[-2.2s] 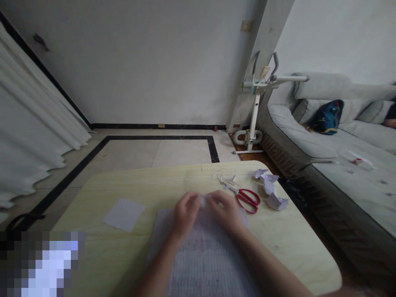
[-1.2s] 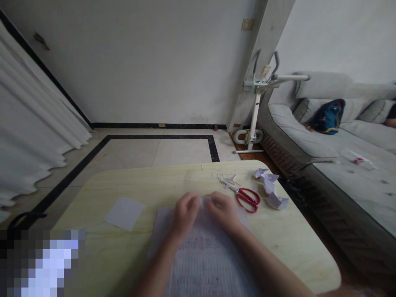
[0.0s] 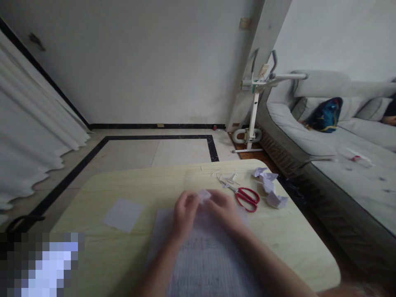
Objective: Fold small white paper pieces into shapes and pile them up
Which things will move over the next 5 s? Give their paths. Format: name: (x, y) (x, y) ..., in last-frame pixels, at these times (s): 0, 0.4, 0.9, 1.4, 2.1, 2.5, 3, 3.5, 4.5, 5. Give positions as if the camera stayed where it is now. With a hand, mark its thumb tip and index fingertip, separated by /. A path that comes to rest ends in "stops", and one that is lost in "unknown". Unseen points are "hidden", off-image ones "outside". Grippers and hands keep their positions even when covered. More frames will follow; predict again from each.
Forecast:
left hand: (200, 196)/(199, 198) (204, 199)/(204, 204) (204, 202)/(207, 204) (200, 197)/(202, 201) (201, 198)/(204, 202) (203, 200)/(207, 205) (205, 201)/(207, 202) (206, 201)/(208, 203) (205, 200)/(205, 203) (203, 200)/(204, 206)
right hand: (207, 199)/(203, 195) (209, 198)/(205, 200) (212, 199)/(208, 201) (209, 198)/(204, 191) (207, 199)/(203, 194) (207, 198)/(206, 196) (207, 197)/(204, 196) (209, 195)/(206, 198) (207, 196)/(205, 201) (206, 197)/(207, 203)

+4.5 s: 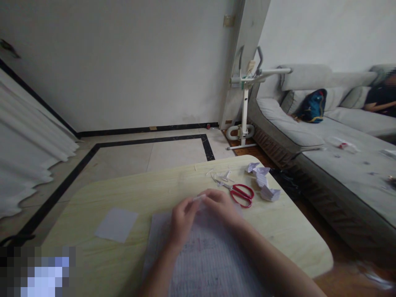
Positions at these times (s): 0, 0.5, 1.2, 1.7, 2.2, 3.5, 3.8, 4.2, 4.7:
left hand: (200, 200)/(201, 203) (198, 200)/(200, 207) (195, 200)/(196, 202) (197, 200)/(198, 204) (200, 202)/(200, 212) (196, 197)/(197, 201) (196, 198)/(197, 203) (199, 199)/(200, 205) (200, 201)/(201, 205)
right hand: (202, 197)/(201, 201) (201, 197)/(203, 203) (200, 199)/(202, 206) (201, 200)/(205, 206) (206, 197)/(210, 205) (205, 195)/(209, 206) (207, 196)/(210, 207) (204, 197)/(206, 206) (206, 194)/(207, 205)

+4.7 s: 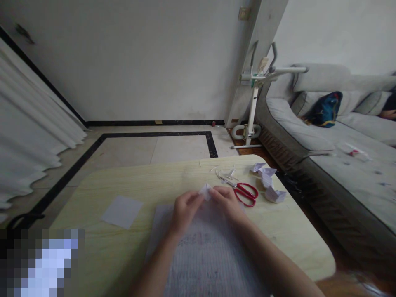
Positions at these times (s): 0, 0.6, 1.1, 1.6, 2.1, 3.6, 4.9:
left hand: (204, 196)/(204, 200) (196, 191)/(197, 202) (200, 193)/(199, 190) (203, 198)/(204, 187) (204, 196)/(203, 187) (201, 192)/(203, 189) (202, 193)/(204, 194)
right hand: (210, 190)/(210, 201) (207, 192)/(206, 197) (212, 188)/(215, 195) (209, 191)/(211, 196) (210, 190)/(212, 196) (208, 192)/(206, 192) (207, 192)/(204, 192)

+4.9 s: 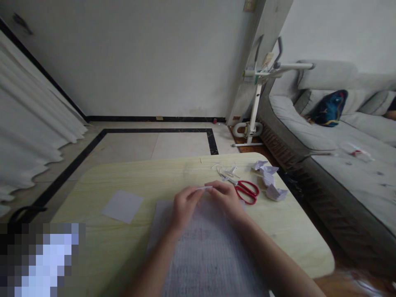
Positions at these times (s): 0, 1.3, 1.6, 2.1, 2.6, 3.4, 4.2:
left hand: (203, 189)/(205, 190) (204, 190)/(205, 191) (203, 191)/(204, 196) (205, 192)/(205, 196) (203, 191)/(203, 190) (208, 195)/(206, 202) (209, 199)/(204, 211)
right hand: (208, 189)/(205, 188) (208, 188)/(204, 189) (208, 188)/(206, 193) (209, 187)/(208, 191) (206, 190)/(206, 193) (209, 189)/(212, 196) (208, 191)/(211, 199)

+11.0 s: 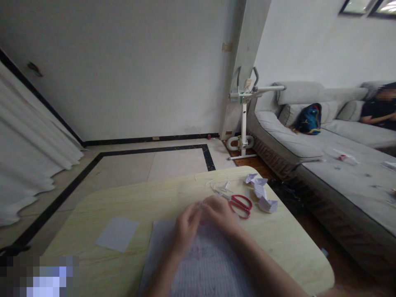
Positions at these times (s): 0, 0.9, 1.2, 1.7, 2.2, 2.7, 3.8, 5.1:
left hand: (201, 210)/(201, 203) (195, 212)/(196, 204) (197, 213)/(200, 215) (197, 208)/(200, 212) (198, 207)/(201, 208) (199, 207)/(203, 206) (198, 207)/(201, 210) (199, 208)/(201, 213)
right hand: (203, 204)/(202, 207) (204, 213)/(208, 218) (204, 213)/(208, 219) (205, 210)/(204, 208) (206, 211)/(201, 209) (204, 208)/(205, 207) (202, 205)/(203, 211) (203, 206)/(203, 210)

